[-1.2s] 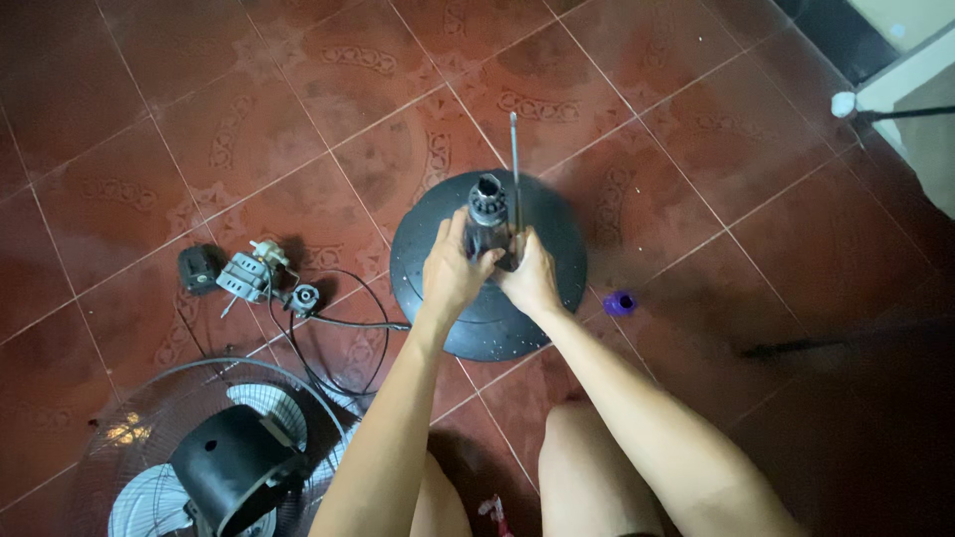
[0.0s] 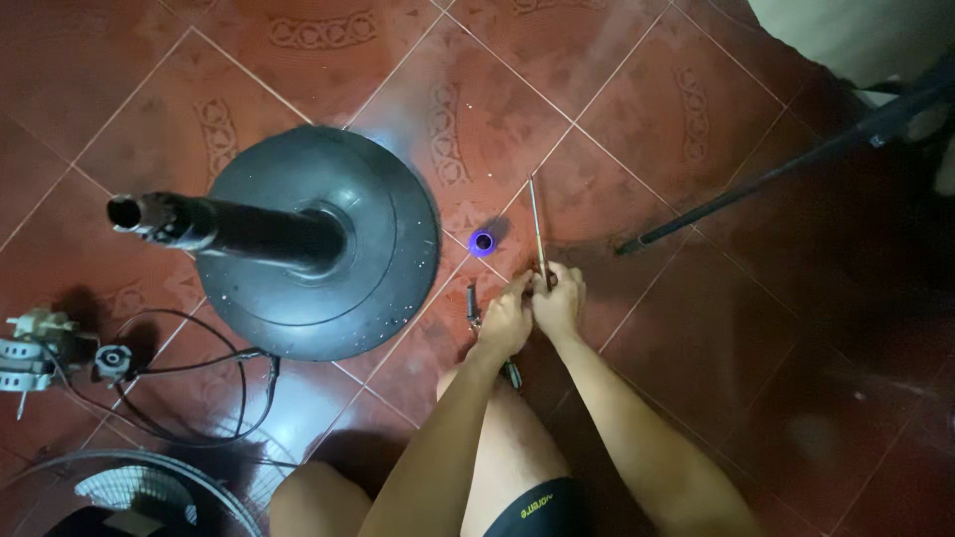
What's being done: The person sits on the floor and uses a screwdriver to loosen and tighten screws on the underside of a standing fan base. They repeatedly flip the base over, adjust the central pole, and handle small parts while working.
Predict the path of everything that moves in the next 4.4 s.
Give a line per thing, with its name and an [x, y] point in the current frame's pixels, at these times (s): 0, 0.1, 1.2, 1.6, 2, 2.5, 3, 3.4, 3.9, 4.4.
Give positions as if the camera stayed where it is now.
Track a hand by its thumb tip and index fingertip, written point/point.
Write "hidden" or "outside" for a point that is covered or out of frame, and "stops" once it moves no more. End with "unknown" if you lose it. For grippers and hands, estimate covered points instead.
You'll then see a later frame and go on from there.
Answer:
long screwdriver: [539, 239] [543, 236] [508, 237] stops
chrome inner fan pole: [137, 213] [137, 213] [137, 213] [137, 213] [140, 208] [136, 195] [106, 189] [96, 200] outside outside
left hand: [527, 303]/[527, 273] [529, 307]/[533, 273] [468, 247]/[465, 214] [267, 226]/[168, 228] [281, 192]/[244, 182] [273, 202]/[244, 174] [266, 188]/[234, 171] [266, 188]/[236, 176] [256, 195]/[234, 193] [261, 188]/[234, 181]
right hand: [538, 275]/[546, 266] [542, 275]/[549, 266] [483, 226]/[498, 206] [218, 235]/[211, 176] [165, 200]/[189, 173] [152, 197]/[161, 210] [186, 199]/[176, 158] [191, 197]/[195, 193] outside [51, 137]/[25, 80]

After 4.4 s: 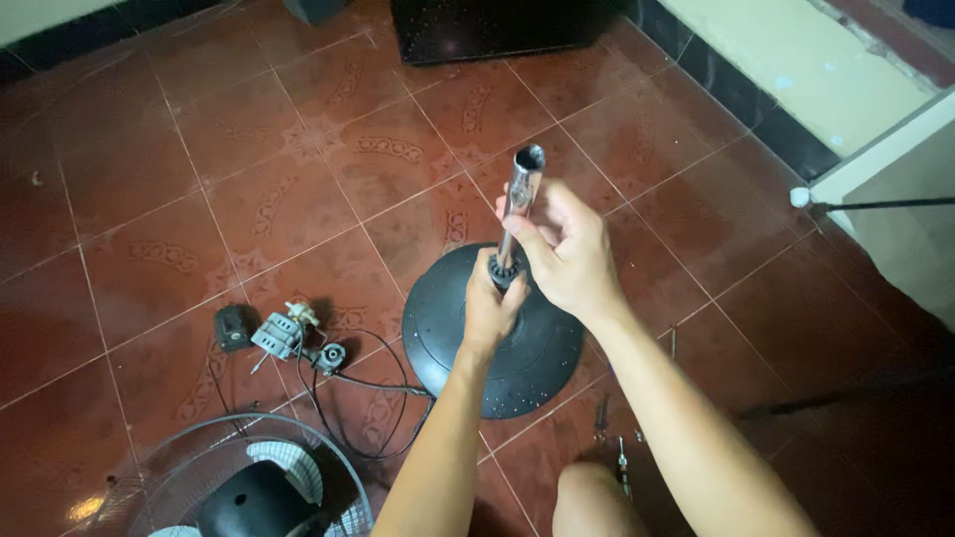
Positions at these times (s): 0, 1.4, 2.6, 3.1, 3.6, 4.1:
purple plastic locking collar: hidden hidden [638, 378] [644, 355] [598, 182] [502, 175]
chrome inner fan pole: [518, 206] [513, 227] [501, 232] [501, 232] [501, 232] [491, 232]
left hand: [524, 277]/[508, 267] [527, 259]/[511, 225] [616, 403]/[614, 374] [618, 380]/[624, 348] [527, 259]/[500, 241] [515, 199]/[505, 156]
right hand: [510, 220]/[512, 192] [511, 262]/[527, 202] [627, 399]/[640, 359] [631, 365]/[649, 338] [587, 211]/[628, 148] [500, 199]/[514, 122]

